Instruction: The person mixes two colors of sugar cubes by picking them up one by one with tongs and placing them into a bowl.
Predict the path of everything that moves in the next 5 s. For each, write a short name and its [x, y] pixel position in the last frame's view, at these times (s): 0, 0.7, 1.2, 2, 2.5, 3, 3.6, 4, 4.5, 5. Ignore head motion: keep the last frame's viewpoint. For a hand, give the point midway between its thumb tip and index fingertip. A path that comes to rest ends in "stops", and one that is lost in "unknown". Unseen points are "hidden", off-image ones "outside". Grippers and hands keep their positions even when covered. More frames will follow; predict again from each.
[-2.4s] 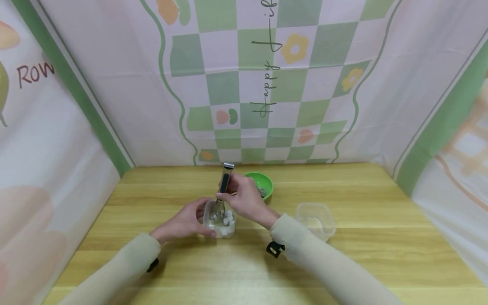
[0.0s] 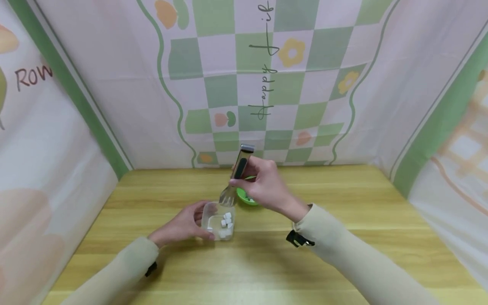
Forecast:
metal tongs with black grip: [237, 175] [223, 193] [221, 196] [224, 189] [237, 175] [263, 161] [268, 163] [270, 161] [245, 170] [223, 193]
white sugar cube: hidden hidden hidden [221, 215] [226, 204] [246, 189] [247, 191] stops
right hand: [242, 179] [230, 196] [228, 198] [229, 191] [241, 178] [267, 163] [273, 163] [274, 162] [249, 176] [227, 197]

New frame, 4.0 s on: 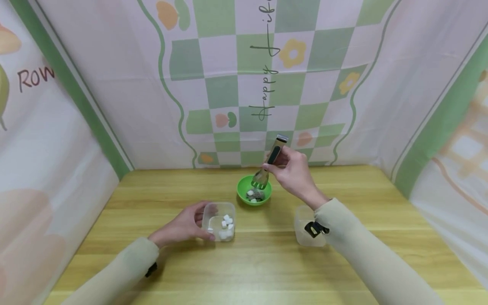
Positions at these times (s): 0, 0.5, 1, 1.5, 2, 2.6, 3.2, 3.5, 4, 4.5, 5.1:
metal tongs with black grip: [271, 162] [246, 171] [224, 194] [221, 199] [218, 201] [220, 196] [230, 184] [248, 169] [265, 162] [269, 162] [249, 172]
white sugar cube: hidden hidden hidden hidden hidden [216, 221] [218, 212] [231, 198] [251, 187] [259, 198] [259, 198]
right hand: [275, 163] [250, 176] [228, 198] [227, 201] [224, 203] [225, 199] [235, 186] [252, 173] [270, 163] [274, 163] [252, 175]

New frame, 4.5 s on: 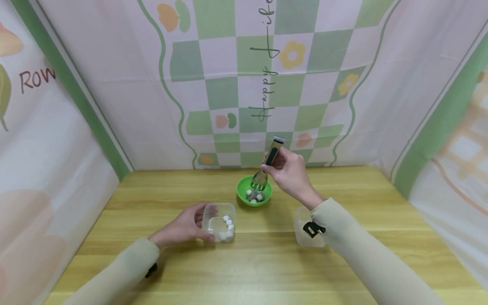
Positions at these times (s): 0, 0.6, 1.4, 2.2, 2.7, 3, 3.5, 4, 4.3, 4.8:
metal tongs with black grip: [269, 163] [248, 173] [224, 198] [220, 201] [220, 200] [227, 190] [258, 170] [265, 169] [267, 167] [261, 171]
white sugar cube: [229, 222] [229, 222] hidden hidden hidden [221, 217] [242, 195] [253, 196] [253, 196] hidden
right hand: [274, 163] [252, 176] [231, 201] [226, 202] [226, 202] [231, 192] [261, 172] [271, 169] [272, 167] [265, 172]

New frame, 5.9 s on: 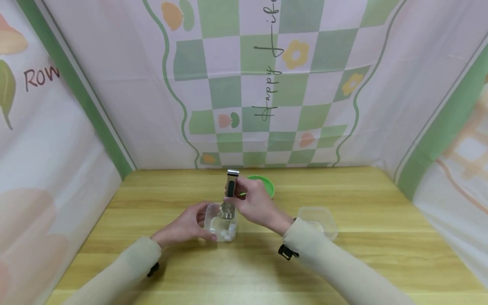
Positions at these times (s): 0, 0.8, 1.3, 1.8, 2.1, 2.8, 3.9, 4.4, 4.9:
metal tongs with black grip: [230, 195] [225, 200] [225, 200] [231, 191] [241, 180] [268, 167] [265, 168] [236, 187] [222, 200]
white sugar cube: hidden hidden [225, 221] [223, 215] [229, 207] [255, 192] hidden hidden [260, 190]
right hand: [236, 196] [231, 202] [231, 202] [235, 192] [245, 183] [273, 168] [269, 170] [240, 190] [227, 203]

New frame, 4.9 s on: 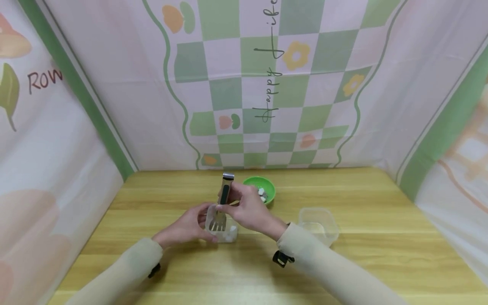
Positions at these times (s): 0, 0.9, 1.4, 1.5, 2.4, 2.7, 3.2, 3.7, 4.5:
metal tongs with black grip: [223, 202] [227, 195] [236, 190] [238, 188] [269, 170] [270, 168] [271, 169] [268, 172] [239, 185]
white sugar cube: hidden [219, 222] [225, 217] [226, 216] [253, 196] [255, 194] [255, 197] hidden hidden
right hand: [228, 204] [231, 197] [240, 190] [242, 188] [273, 169] [275, 169] [277, 168] [273, 172] [243, 189]

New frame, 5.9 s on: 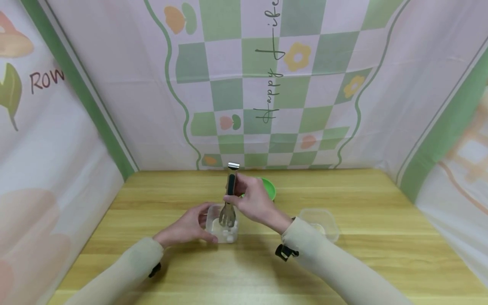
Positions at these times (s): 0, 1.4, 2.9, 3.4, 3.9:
metal tongs with black grip: [230, 194] [267, 167] [245, 177] [228, 195] [225, 202]
white sugar cube: [226, 225] [253, 197] hidden hidden hidden
right hand: [234, 196] [273, 166] [249, 180] [233, 197] [230, 205]

